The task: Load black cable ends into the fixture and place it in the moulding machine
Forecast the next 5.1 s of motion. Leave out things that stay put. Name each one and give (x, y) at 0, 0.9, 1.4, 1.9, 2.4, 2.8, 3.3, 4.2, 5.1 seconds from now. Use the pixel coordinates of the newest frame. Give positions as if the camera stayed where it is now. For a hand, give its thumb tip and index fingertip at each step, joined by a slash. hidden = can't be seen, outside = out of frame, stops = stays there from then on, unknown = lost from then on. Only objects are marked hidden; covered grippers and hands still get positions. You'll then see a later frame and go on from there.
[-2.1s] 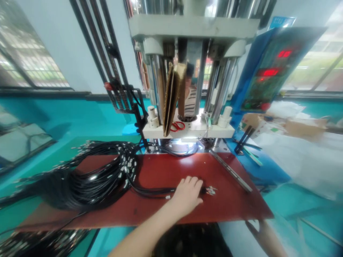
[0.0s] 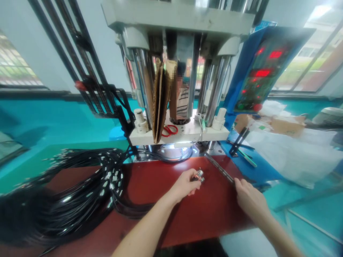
long metal fixture bar: (224, 172) (210, 173) (209, 174) (211, 173) (209, 173) (207, 173) (208, 174) (205, 175) (203, 175)
bunch of black cables with metal ends: (147, 208) (158, 209) (157, 209) (157, 208) (157, 208) (156, 209) (154, 209) stops
left hand: (201, 184)/(199, 181) (211, 194)/(209, 197) (210, 192)/(208, 194) (206, 187)/(204, 186) (207, 185)/(204, 189) (207, 186)/(204, 189) (204, 177)/(199, 182) (204, 178)/(201, 183) (198, 174)/(199, 181)
right hand: (245, 190)/(237, 182) (218, 182)/(215, 197) (214, 182)/(211, 193) (217, 182)/(215, 196) (216, 182)/(213, 196) (213, 183)/(210, 195) (214, 183)/(207, 176) (212, 183)/(206, 176) (211, 183)/(205, 178)

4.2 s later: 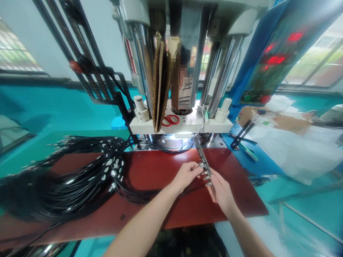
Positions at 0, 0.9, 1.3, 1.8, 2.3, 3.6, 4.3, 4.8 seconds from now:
long metal fixture bar: (205, 166) (203, 165) (202, 166) (196, 165) (201, 167) stops
bunch of black cables with metal ends: (153, 195) (151, 195) (151, 196) (148, 199) stops
left hand: (204, 169)/(200, 173) (198, 164)/(199, 172) (197, 164)/(193, 168) (196, 166)/(193, 169) (191, 159)/(189, 164) (191, 163)/(188, 170) (187, 155)/(185, 161) (187, 158)/(186, 163)
right hand: (212, 174)/(206, 167) (210, 174)/(204, 168) (210, 175)/(204, 170) (205, 176)/(199, 169) stops

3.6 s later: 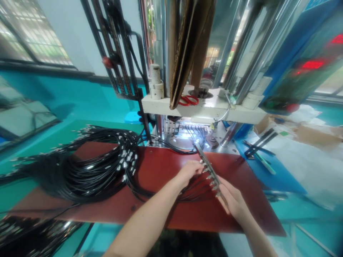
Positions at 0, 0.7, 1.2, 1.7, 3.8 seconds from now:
long metal fixture bar: (192, 125) (192, 125) (192, 125) (192, 125) (199, 127)
looped bunch of black cables: (180, 151) (180, 151) (180, 151) (180, 151) (191, 159)
bunch of black cables with metal ends: (156, 196) (158, 196) (157, 197) (168, 196) hidden
left hand: (203, 167)/(199, 173) (199, 158)/(197, 164) (198, 161)/(197, 166) (189, 152)/(191, 153) (209, 169)/(208, 165)
right hand: (220, 182)/(213, 175) (221, 182)/(214, 174) (219, 182)/(212, 174) (220, 186)/(215, 181) (214, 122)/(211, 124)

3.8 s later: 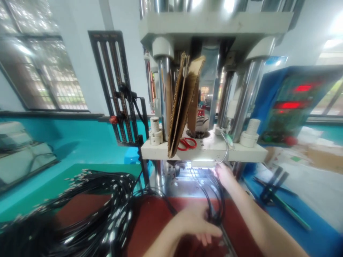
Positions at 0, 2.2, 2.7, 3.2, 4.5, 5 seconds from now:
long metal fixture bar: (228, 243) (228, 243) (228, 243) outside hidden hidden
long metal fixture bar: (201, 165) (246, 225) stops
looped bunch of black cables: (196, 214) hidden outside outside hidden hidden
bunch of black cables with metal ends: hidden hidden hidden outside (202, 202) (205, 206)

